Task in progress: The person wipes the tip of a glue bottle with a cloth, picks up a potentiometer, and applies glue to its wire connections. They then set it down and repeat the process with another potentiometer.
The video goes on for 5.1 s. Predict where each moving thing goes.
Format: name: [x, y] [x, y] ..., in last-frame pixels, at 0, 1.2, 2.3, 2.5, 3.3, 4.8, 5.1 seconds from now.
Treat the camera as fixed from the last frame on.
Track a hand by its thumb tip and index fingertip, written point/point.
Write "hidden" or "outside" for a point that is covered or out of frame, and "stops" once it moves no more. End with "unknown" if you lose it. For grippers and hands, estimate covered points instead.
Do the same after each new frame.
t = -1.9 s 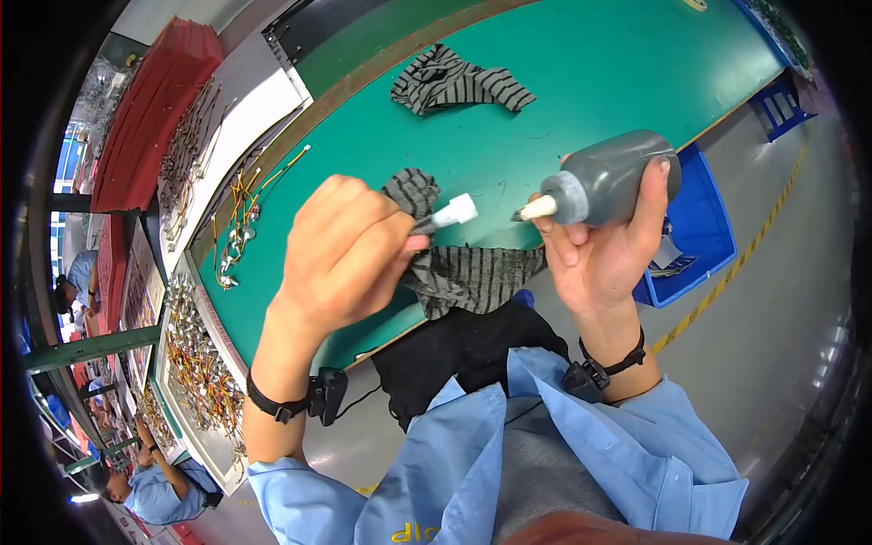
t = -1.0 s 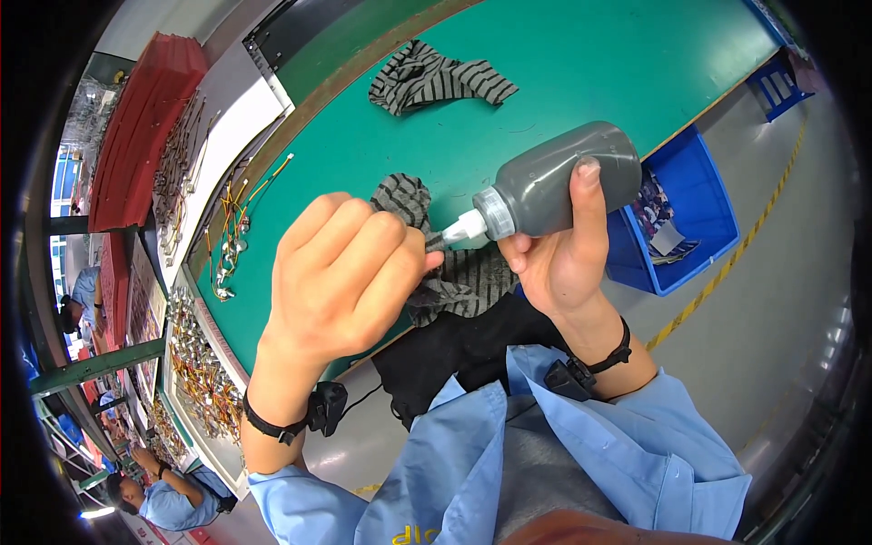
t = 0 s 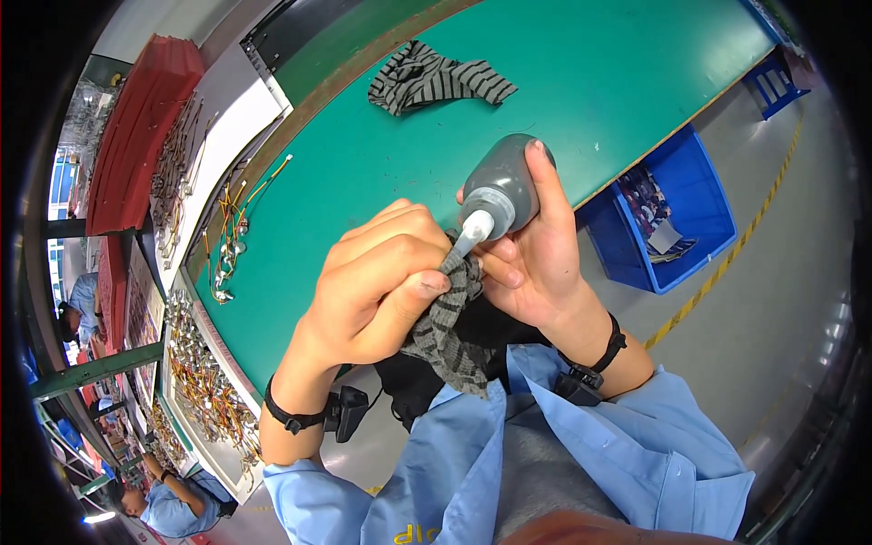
dark gray glue bottle: [504, 188] [600, 190] [494, 212] [484, 219] [465, 234] [323, 303] [289, 359]
translucent nozzle tip: [469, 237] [591, 211] [470, 253] [459, 258] [427, 270] [334, 395] [298, 426]
gray striped cloth: [450, 324] [481, 111] stops
potentiometer with colored wires: hidden hidden [279, 268] [286, 255] [316, 304] [362, 371] [363, 376]
left hand: [450, 276]/[439, 273] [334, 220]/[331, 210] [280, 287]/[279, 258] [269, 274]/[273, 248] [329, 308]/[316, 306] [369, 380]/[357, 363] [369, 382]/[356, 366]
right hand: [545, 143]/[472, 188] [640, 164]/[557, 178] [535, 176]/[440, 207] [529, 175]/[437, 216] [519, 189]/[412, 227] [299, 241]/[277, 269] [256, 345]/[276, 343]

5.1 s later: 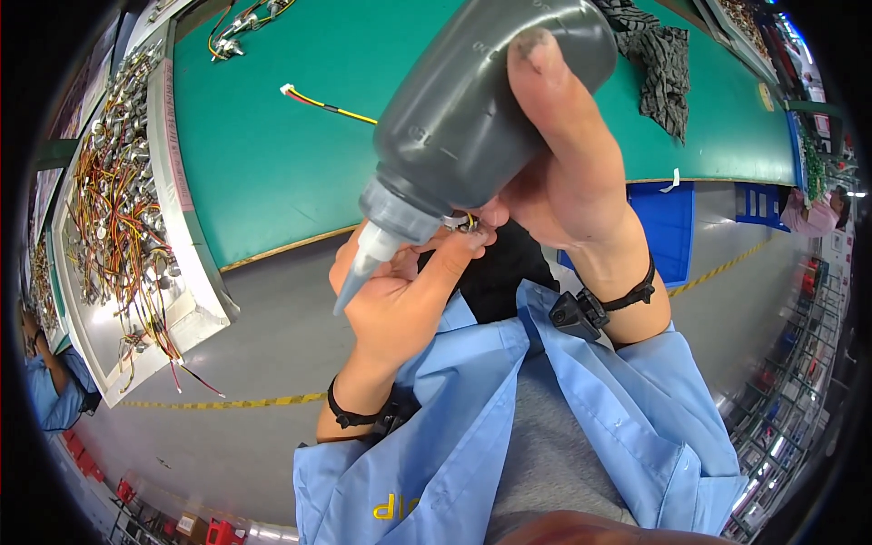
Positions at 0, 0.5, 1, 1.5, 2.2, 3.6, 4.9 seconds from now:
dark gray glue bottle: [480, 106] [700, 183] [713, 239] [712, 238] [714, 244] [715, 254] [712, 247]
translucent nozzle tip: [364, 266] [573, 243] [580, 282] [584, 280] [582, 280] [579, 278] [576, 273]
potentiometer with colored wires: [462, 222] [445, 235] [512, 282] [494, 277] [489, 279] stops
left hand: [467, 235]/[457, 203] [448, 252]/[435, 215] [498, 309]/[466, 244] [512, 308]/[471, 243] [510, 310]/[465, 250] [502, 303]/[453, 248] [505, 312]/[460, 253]
right hand: [521, 27]/[408, 81] [754, 168]/[626, 70] [756, 346]/[703, 161] [761, 334]/[703, 163] [758, 344]/[704, 174] [750, 358]/[707, 182] [753, 344]/[697, 184]

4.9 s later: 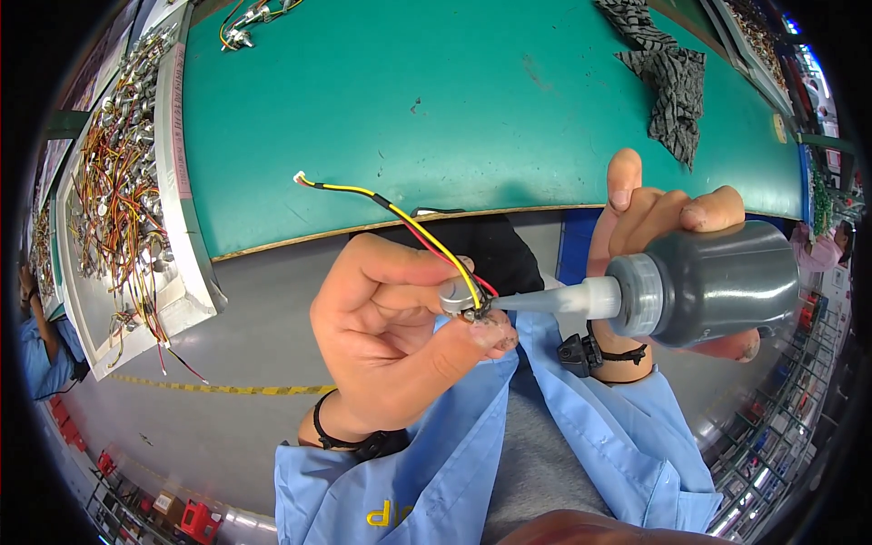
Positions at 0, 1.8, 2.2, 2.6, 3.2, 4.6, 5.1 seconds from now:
dark gray glue bottle: [707, 283] [710, 279] [717, 261] [708, 208] [691, 252] [695, 260] [694, 263]
translucent nozzle tip: [561, 298] [566, 294] [599, 286] [669, 231] [586, 282] [570, 299] [563, 303]
potentiometer with colored wires: [462, 298] [466, 300] [476, 293] [490, 284] [515, 280] [507, 294] [510, 294]
left hand: [483, 333]/[442, 269] [475, 324]/[453, 258] [473, 324]/[483, 247] [488, 317]/[509, 237] [514, 308]/[549, 234] [501, 320]/[532, 241] [505, 324]/[540, 247]
right hand: [740, 387]/[698, 217] [743, 371]/[699, 215] [766, 332]/[715, 201] [754, 225]/[691, 156] [735, 293]/[706, 201] [740, 321]/[684, 191] [745, 321]/[685, 191]

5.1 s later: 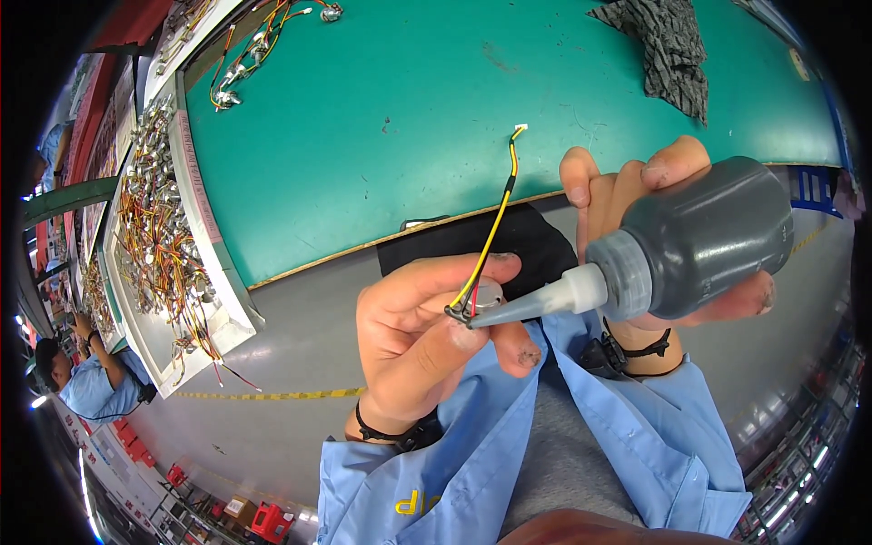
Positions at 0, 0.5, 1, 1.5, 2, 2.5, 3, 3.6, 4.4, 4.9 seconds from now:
dark gray glue bottle: [698, 240] [699, 245] [695, 179] [745, 120] [739, 71] [715, 36] [714, 24] [715, 28] [715, 28] [703, 24]
translucent nozzle tip: [545, 301] [549, 302] [602, 208] [677, 112] [670, 63] [648, 36] [639, 19] [631, 22] [627, 17] [617, 16]
potentiometer with colored wires: [476, 300] [477, 298] [449, 260] outside outside [233, 2] outside outside [216, 8] [216, 8]
left hand: [464, 331]/[496, 250] [464, 329]/[493, 250] [448, 294]/[442, 205] outside outside [218, 7]/outside outside [226, 3]/[226, 3] outside outside
right hand: [770, 307]/[671, 154] [769, 309]/[669, 157] [753, 208]/[693, 119] [791, 150]/[716, 66] [781, 106]/[709, 26] [765, 61]/outside [769, 53]/outside [769, 54]/outside [767, 50]/outside [752, 43]/outside

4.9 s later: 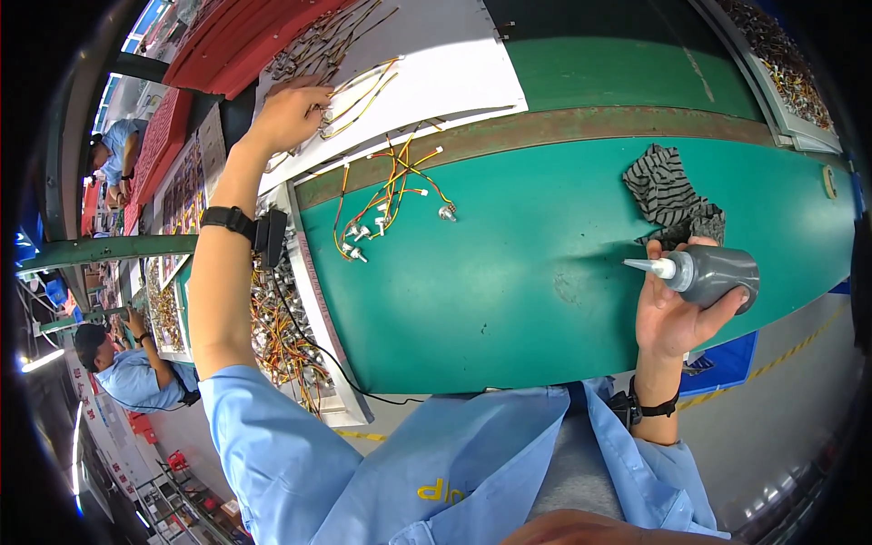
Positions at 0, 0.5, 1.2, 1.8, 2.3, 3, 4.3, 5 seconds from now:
dark gray glue bottle: [713, 277] [714, 280] [713, 276] [711, 266] [701, 258] [687, 244] [645, 323] [664, 301]
translucent nozzle tip: [651, 266] [651, 270] [651, 268] [673, 267] [669, 258] [651, 245] [571, 327] [592, 281]
potentiometer with colored wires: hidden hidden hidden hidden [385, 221] [391, 255] [544, 376] [499, 329]
left hand: [314, 106]/[325, 99] [325, 89]/[330, 84] [332, 78]/[326, 74] [325, 157]/[327, 145] [382, 224]/[376, 207] [394, 264]/[395, 242] [540, 383]/[552, 353] [499, 346]/[504, 315]
right hand: [747, 293]/[702, 234] [751, 300]/[711, 240] [748, 298]/[703, 237] [750, 280]/[693, 226] [741, 266]/[676, 221] [727, 252]/[658, 209] [713, 320]/[614, 295] [722, 310]/[634, 268]

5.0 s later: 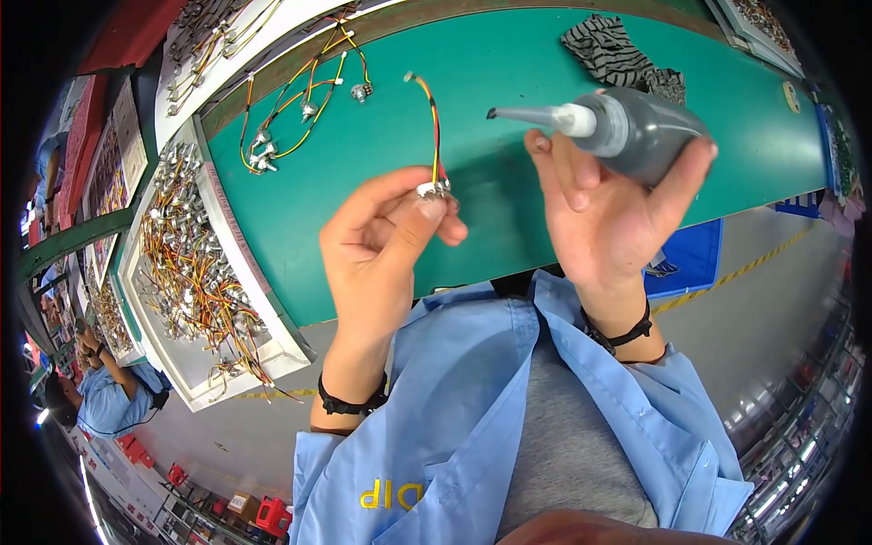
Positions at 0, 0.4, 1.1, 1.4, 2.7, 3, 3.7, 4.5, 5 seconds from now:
dark gray glue bottle: [643, 135] [680, 167] [694, 216] [691, 216] [688, 218] [686, 216] [685, 217] [710, 221] [734, 184]
translucent nozzle tip: [545, 117] [558, 165] [554, 224] [551, 224] [548, 226] [549, 226] [547, 226] [595, 213] [671, 134]
potentiometer with colored wires: [433, 192] [445, 197] [449, 223] [448, 224] [447, 229] [442, 231] [440, 236] [449, 239] [504, 175]
left hand: [438, 215]/[438, 175] [438, 228]/[434, 151] [453, 256]/[455, 166] [448, 263]/[454, 172] [438, 259]/[450, 175] [431, 263]/[449, 181] [432, 259]/[443, 189] [434, 261]/[454, 193] [495, 190]/[508, 152]
right hand: [713, 149]/[597, 92] [756, 211]/[648, 92] [766, 291]/[687, 118] [761, 291]/[680, 124] [757, 289]/[672, 135] [757, 284]/[669, 137] [743, 284]/[678, 148] [764, 284]/[744, 171] [750, 192]/[735, 155]

